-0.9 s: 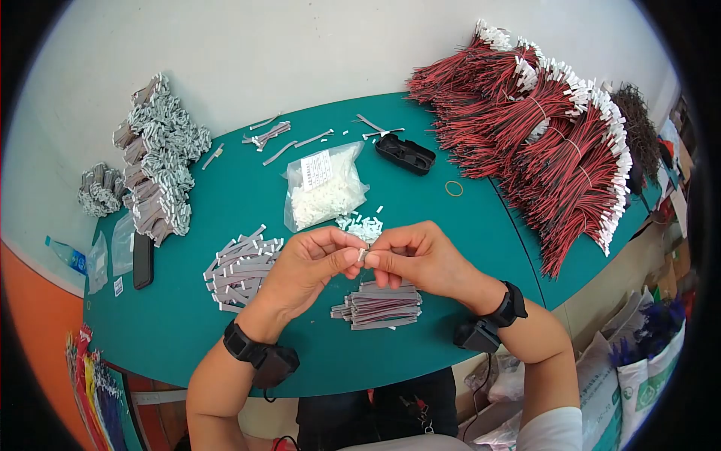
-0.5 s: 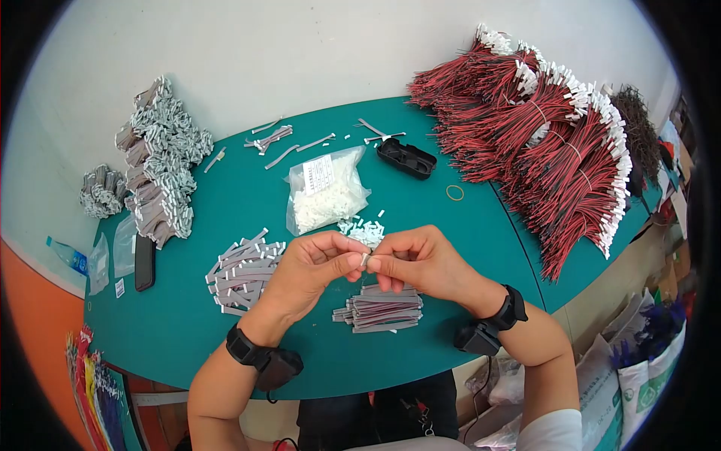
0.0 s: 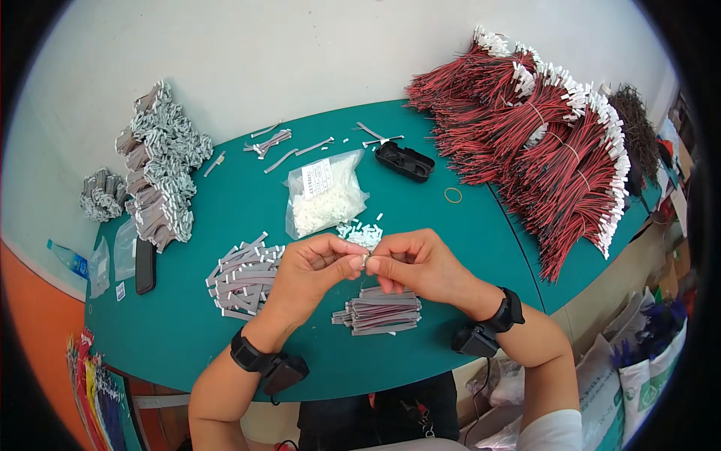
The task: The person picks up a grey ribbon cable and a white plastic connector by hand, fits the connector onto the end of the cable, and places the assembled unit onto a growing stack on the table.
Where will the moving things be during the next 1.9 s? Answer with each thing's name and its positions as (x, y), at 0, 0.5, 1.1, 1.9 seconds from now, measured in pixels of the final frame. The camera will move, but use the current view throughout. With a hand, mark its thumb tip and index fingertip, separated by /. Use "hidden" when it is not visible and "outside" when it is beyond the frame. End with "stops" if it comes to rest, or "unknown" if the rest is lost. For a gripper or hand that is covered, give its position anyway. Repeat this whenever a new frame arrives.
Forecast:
left hand: (359, 263)/(363, 254) (363, 265)/(366, 255) (361, 262)/(364, 252) (357, 260)/(347, 277)

